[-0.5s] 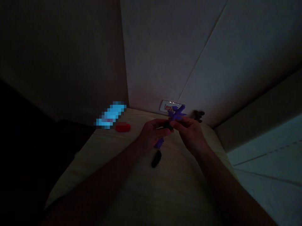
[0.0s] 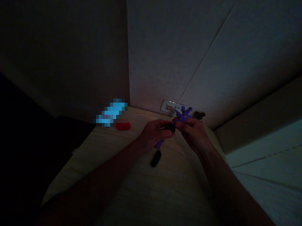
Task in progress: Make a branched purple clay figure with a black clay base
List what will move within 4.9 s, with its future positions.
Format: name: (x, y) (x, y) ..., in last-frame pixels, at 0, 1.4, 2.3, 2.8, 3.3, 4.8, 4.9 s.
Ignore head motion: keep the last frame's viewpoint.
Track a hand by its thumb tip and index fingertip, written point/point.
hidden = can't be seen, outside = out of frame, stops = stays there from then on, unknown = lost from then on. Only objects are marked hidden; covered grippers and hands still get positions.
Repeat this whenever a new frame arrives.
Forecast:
branched purple clay figure with black base: (181, 118) (172, 116) (169, 112) (167, 111) (166, 113) (176, 117) (176, 116)
left hand: (172, 133)/(171, 123) (169, 126)/(167, 119) (166, 120)/(164, 118) (167, 121)/(162, 119) (169, 124)/(165, 119) (175, 130)/(172, 119) (174, 129)/(172, 120)
right hand: (174, 123)/(175, 121) (170, 126)/(171, 121) (171, 121)/(172, 117) (168, 124)/(168, 120) (168, 124)/(167, 119) (171, 123)/(172, 122) (171, 123)/(172, 123)

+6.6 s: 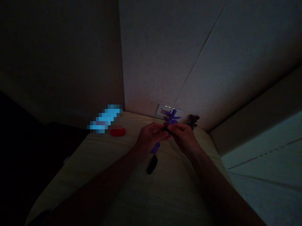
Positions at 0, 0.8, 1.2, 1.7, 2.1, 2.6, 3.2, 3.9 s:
branched purple clay figure with black base: (171, 119) (173, 122) (173, 124) (176, 125) (177, 125) (175, 124) (175, 124) (172, 122)
left hand: (170, 133)/(164, 129) (170, 135)/(165, 130) (170, 136)/(167, 131) (169, 137)/(170, 130) (169, 135)/(169, 131) (170, 137)/(167, 132) (170, 137)/(167, 132) (170, 137)/(162, 129)
right hand: (167, 126)/(167, 127) (171, 129)/(167, 128) (171, 131)/(165, 127) (173, 134)/(167, 129) (173, 132)/(168, 127) (172, 132)/(167, 129) (171, 132)/(167, 129) (167, 129)/(169, 128)

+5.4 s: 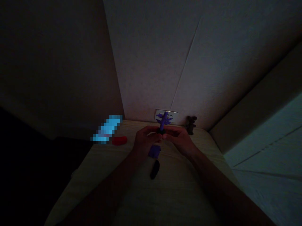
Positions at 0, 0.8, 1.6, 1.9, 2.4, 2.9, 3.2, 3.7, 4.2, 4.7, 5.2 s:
branched purple clay figure with black base: (164, 122) (173, 142) (165, 150) (168, 156) (158, 171) stops
purple clay lump: (154, 151) (154, 151) (154, 151) (150, 161) (145, 142) (143, 138) (142, 136) (141, 136) (142, 130) (153, 129) (155, 137)
left hand: (164, 135)/(159, 130) (142, 124)/(145, 127) (149, 145)/(152, 138) (149, 155)/(157, 148) (153, 145)/(150, 129) (153, 138)/(148, 131) (152, 137)/(147, 130) (149, 136)/(146, 131) (148, 128)/(146, 128) (155, 129)/(154, 130) (156, 133)/(157, 134)
right hand: (161, 137)/(160, 128) (170, 154)/(173, 150) (166, 162)/(165, 156) (169, 170)/(169, 166) (161, 190)/(161, 179) (161, 185)/(163, 178) (161, 186)/(162, 180) (169, 169)/(171, 164) (152, 125)/(150, 125) (152, 129)/(153, 125) (157, 138)/(156, 136)

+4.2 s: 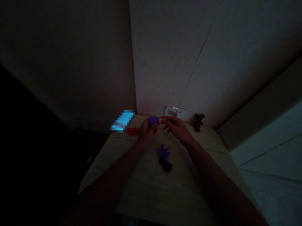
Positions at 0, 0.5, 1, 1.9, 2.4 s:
purple clay lump: (154, 121) (162, 122) (164, 129) stops
left hand: (158, 122)/(156, 122) (164, 123)/(163, 124) (165, 126)/(166, 128) stops
right hand: (162, 119)/(159, 119) (162, 123)/(162, 120) (166, 130)/(165, 129) (166, 128)/(166, 127) (166, 129)/(164, 128)

